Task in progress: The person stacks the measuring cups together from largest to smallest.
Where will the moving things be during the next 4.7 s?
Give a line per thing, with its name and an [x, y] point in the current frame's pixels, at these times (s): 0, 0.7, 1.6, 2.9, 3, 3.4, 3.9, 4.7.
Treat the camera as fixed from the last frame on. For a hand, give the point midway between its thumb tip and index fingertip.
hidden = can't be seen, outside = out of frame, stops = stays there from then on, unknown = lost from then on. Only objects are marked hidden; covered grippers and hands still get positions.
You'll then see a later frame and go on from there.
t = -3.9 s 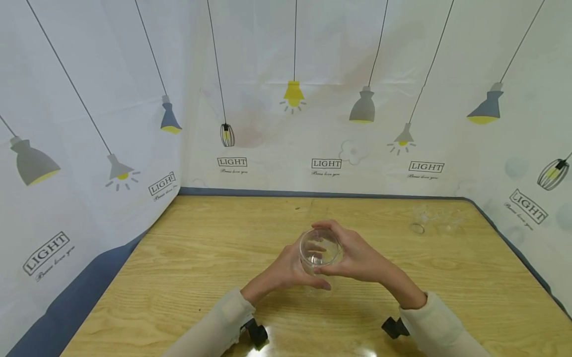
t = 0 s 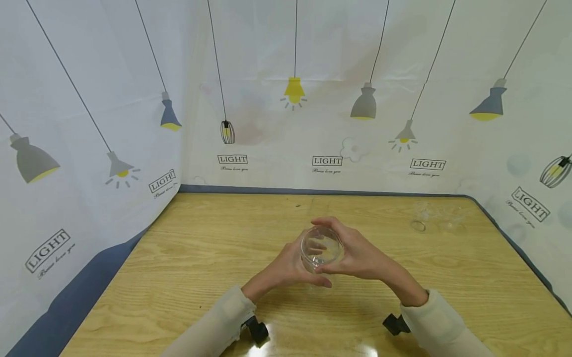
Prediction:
right hand: [313, 243] [319, 260] [321, 263] stops

